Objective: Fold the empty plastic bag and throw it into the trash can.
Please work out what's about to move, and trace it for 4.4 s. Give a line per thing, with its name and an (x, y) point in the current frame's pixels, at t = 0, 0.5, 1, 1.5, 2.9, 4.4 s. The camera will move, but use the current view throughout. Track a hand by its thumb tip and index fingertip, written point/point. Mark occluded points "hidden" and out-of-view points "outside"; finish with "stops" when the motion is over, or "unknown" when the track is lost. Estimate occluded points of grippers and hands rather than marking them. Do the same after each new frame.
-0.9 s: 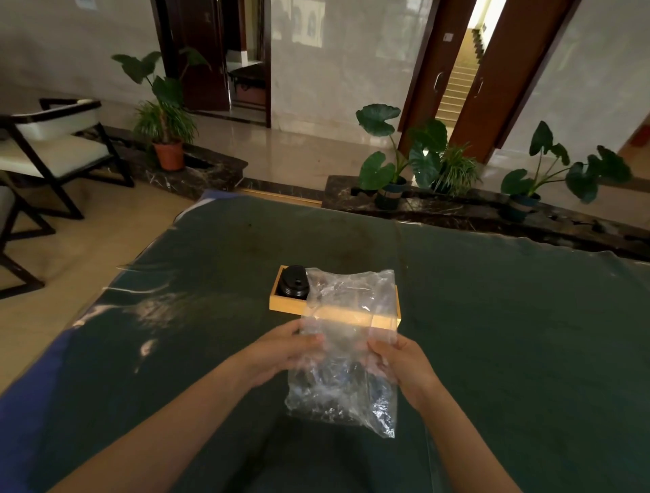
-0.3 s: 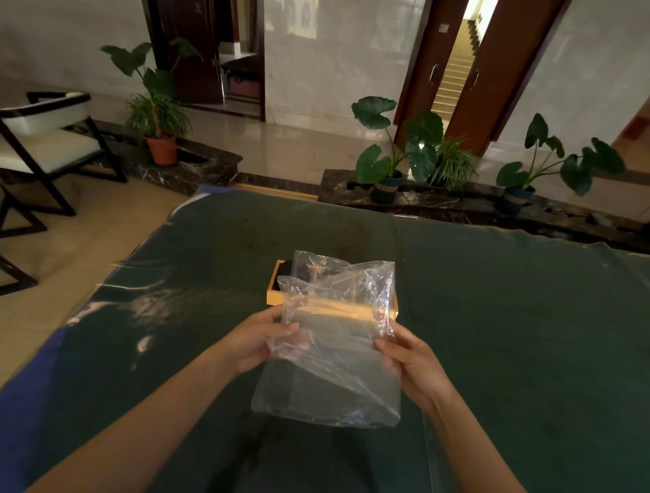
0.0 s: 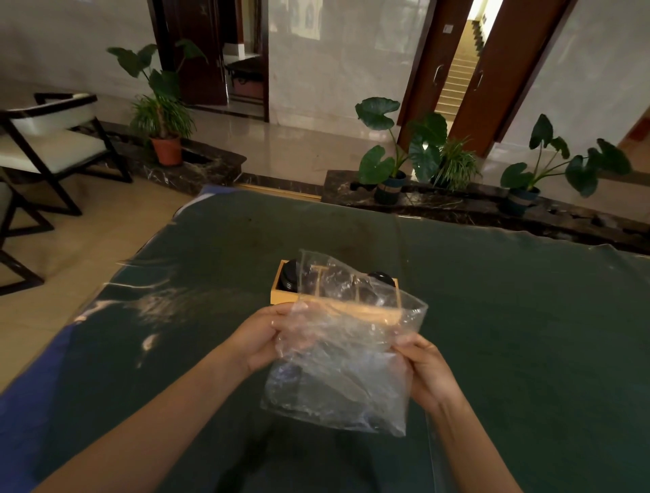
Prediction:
clear plastic bag: (343, 351) (350, 352) (367, 341) (362, 324) outside outside
left hand: (305, 329)/(321, 311) (307, 311)/(331, 328) (308, 295)/(316, 286) (340, 344)/(322, 294) (526, 483)/(535, 475) outside
right hand: (386, 344)/(389, 340) (403, 348)/(377, 342) (399, 361)/(405, 346) (391, 342)/(388, 321) outside outside

